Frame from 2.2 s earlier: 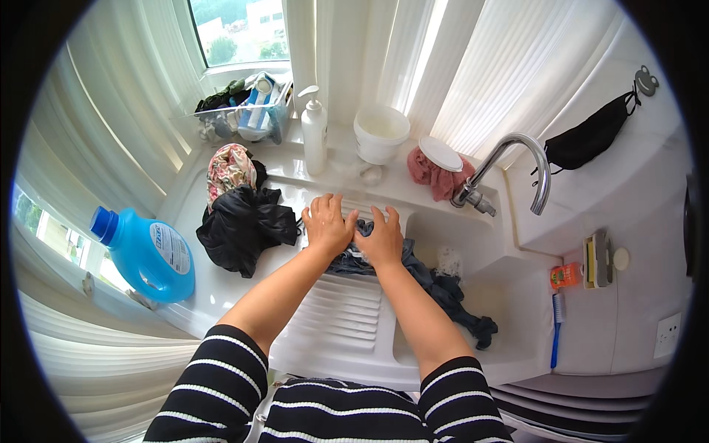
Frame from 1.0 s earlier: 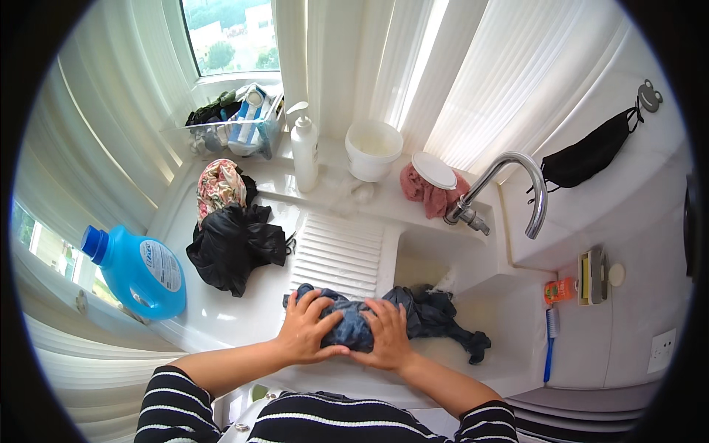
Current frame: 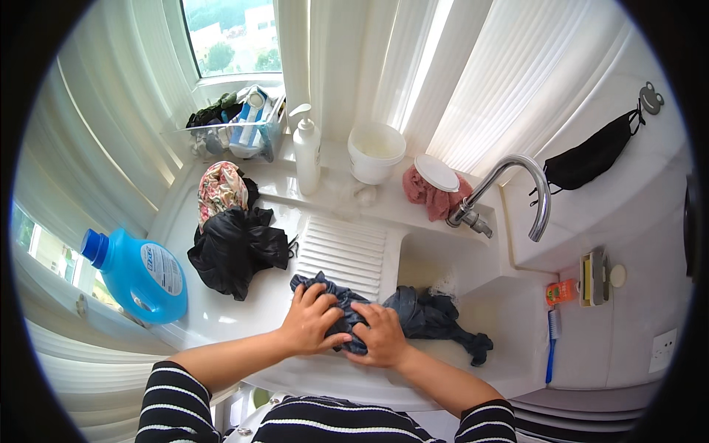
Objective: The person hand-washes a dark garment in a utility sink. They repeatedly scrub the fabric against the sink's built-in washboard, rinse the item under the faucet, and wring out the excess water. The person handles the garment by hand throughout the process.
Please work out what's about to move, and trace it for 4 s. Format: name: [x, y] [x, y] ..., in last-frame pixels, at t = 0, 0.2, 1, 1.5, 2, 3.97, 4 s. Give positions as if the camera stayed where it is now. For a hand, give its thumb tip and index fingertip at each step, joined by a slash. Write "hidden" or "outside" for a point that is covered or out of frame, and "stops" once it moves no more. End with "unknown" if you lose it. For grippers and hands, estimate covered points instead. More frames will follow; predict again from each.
blue denim jeans: [390, 312] [404, 282] [402, 311] [401, 302] [371, 281] [398, 311] [399, 309]
left hand: [348, 334]/[338, 314] [354, 234]/[341, 231] [345, 322]/[335, 310] [352, 317]/[346, 283] [348, 277]/[340, 243] [355, 328]/[338, 310] [356, 328]/[339, 310]
right hand: [349, 348]/[356, 330] [352, 258]/[366, 246] [351, 342]/[362, 324] [343, 336]/[349, 282] [372, 292]/[379, 251] [340, 335]/[349, 293] [340, 330]/[348, 292]

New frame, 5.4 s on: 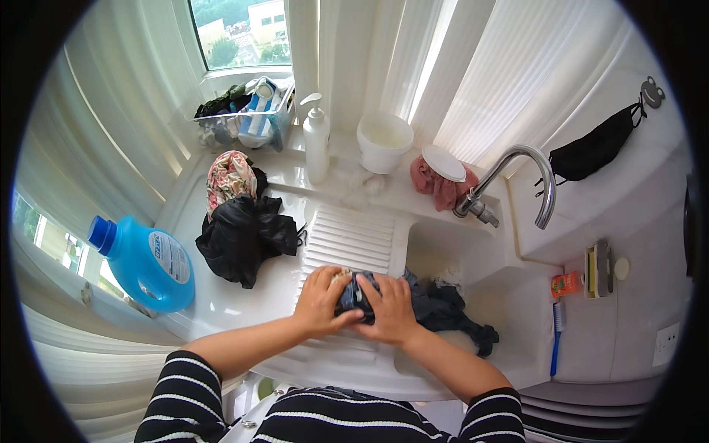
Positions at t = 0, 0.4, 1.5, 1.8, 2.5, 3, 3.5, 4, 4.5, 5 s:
blue denim jeans: [414, 299] [412, 286] [381, 288] [388, 277] [369, 283] [384, 281] [385, 283] [366, 291] [366, 280] [358, 280]
left hand: [361, 313]/[350, 277] [366, 238]/[357, 235] [358, 250]/[340, 233] [347, 291]/[335, 279] [345, 296]/[341, 287] [356, 281]/[355, 254] [358, 282]/[356, 254] [309, 274]/[309, 263] [329, 294]/[325, 285] [335, 315]/[332, 309]
right hand: [351, 322]/[360, 279] [354, 268]/[367, 242] [373, 271]/[384, 259] [427, 250]/[411, 244] [373, 268]/[380, 235] [384, 129]/[382, 128] [390, 136]/[392, 135] [330, 271]/[325, 265] [371, 236]/[385, 219] [331, 228]/[345, 233]

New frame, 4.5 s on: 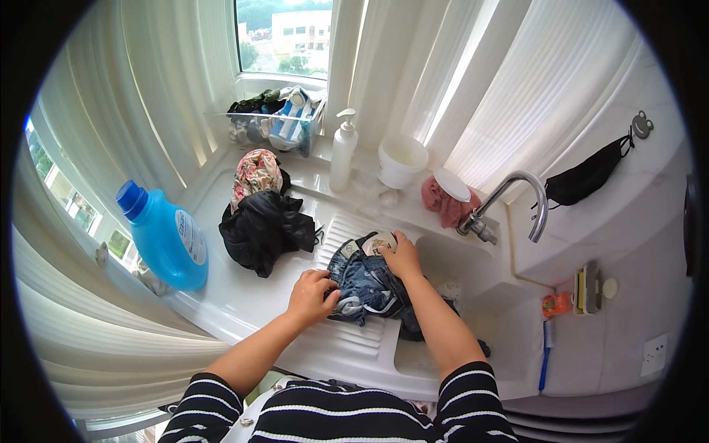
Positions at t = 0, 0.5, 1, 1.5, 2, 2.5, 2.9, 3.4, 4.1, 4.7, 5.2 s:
blue denim jeans: [372, 284] [365, 282] [371, 274] [371, 284] [370, 285] [372, 268] [376, 267] [366, 276] [380, 286] [380, 271] [377, 276]
left hand: [337, 292]/[334, 284] [342, 312]/[340, 306] [335, 321]/[334, 313] [339, 316]/[340, 306] [338, 316]/[339, 307] [335, 315]/[335, 307] [336, 316]/[337, 308] [340, 312]/[340, 305] [335, 312]/[336, 304] [331, 325]/[333, 316] [326, 332]/[332, 320]
right hand: [380, 244]/[393, 231] [344, 233]/[357, 239] [310, 285]/[319, 287] [352, 230]/[356, 232] [337, 239]/[342, 242] [318, 260]/[328, 261] [318, 258]/[329, 261] [350, 214]/[353, 217] [364, 241]/[373, 247] [324, 265]/[336, 270] [318, 282]/[329, 285]

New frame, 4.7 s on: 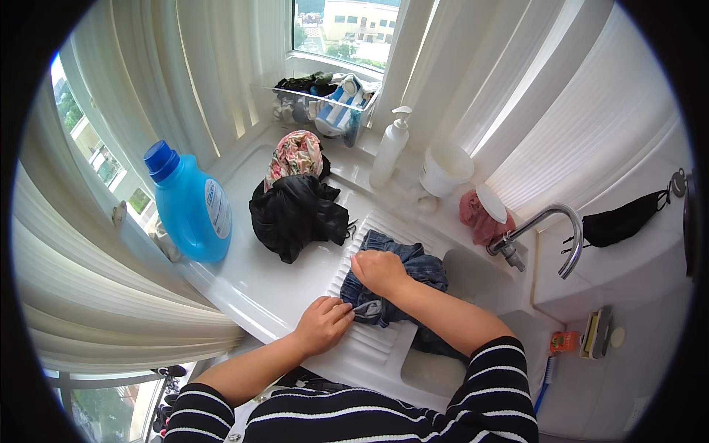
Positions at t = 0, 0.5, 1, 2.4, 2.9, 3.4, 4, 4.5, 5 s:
blue denim jeans: [408, 277] [403, 282] [395, 283] [403, 293] [421, 302] [438, 310] [437, 322] [438, 320] [446, 317]
left hand: [346, 323]/[351, 314] [341, 329]/[349, 318] [340, 332]/[351, 321] [386, 270]/[386, 244] [396, 280]/[389, 269] [398, 293]/[390, 266] [385, 328]/[382, 304] [387, 306]/[382, 296] [397, 313]/[393, 283]
right hand: [351, 261]/[363, 267] [342, 277]/[353, 281] [383, 225]/[390, 230] [416, 307]/[436, 302] [389, 295]/[413, 265] [376, 313]/[398, 271] [377, 335]/[387, 309] [378, 322]/[390, 300] [388, 307]/[398, 289]

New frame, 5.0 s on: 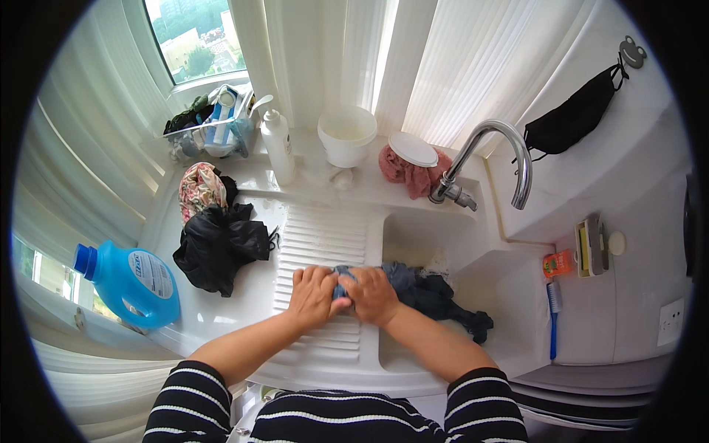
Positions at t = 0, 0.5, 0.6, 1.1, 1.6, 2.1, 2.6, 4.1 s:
blue denim jeans: [405, 288] [402, 302] [403, 280] [405, 280] [389, 273] [344, 245] [312, 265] [339, 283]
left hand: [350, 303]/[336, 274] [340, 321]/[327, 304] [337, 246]/[327, 245] [341, 258]/[330, 247] [358, 274]/[353, 231] [281, 240]/[303, 249] [251, 272]/[241, 281] [338, 274]/[334, 263]
right hand: [342, 300]/[341, 279] [335, 324]/[333, 305] [337, 264]/[344, 240] [339, 270]/[346, 245] [378, 289]/[396, 264] [378, 241]/[377, 232] [364, 289]/[378, 248] [336, 291]/[340, 261]

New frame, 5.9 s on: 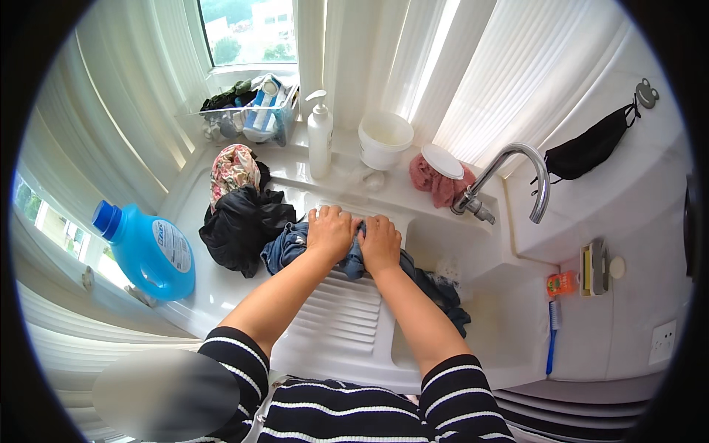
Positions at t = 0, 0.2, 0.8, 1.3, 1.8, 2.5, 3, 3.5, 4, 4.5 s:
blue denim jeans: [354, 259] [356, 300] [358, 295] [358, 302] [362, 312] [363, 258] [355, 267] [332, 247] [346, 262] [348, 265]
left hand: [355, 231]/[344, 229] [352, 319]/[338, 295] [358, 303]/[340, 291] [359, 319]/[340, 306] [351, 335]/[345, 304] [372, 236]/[354, 235] [312, 274]/[306, 247] [298, 249]/[271, 232] [307, 275]/[310, 256] [320, 268]/[302, 266]
right hand: [359, 240]/[366, 223] [349, 330]/[353, 296] [350, 312]/[354, 291] [356, 330]/[355, 303] [358, 337]/[352, 315] [364, 252]/[373, 236] [406, 297]/[410, 263] [363, 282]/[369, 260] [402, 261]/[407, 261] [399, 159]/[398, 158]

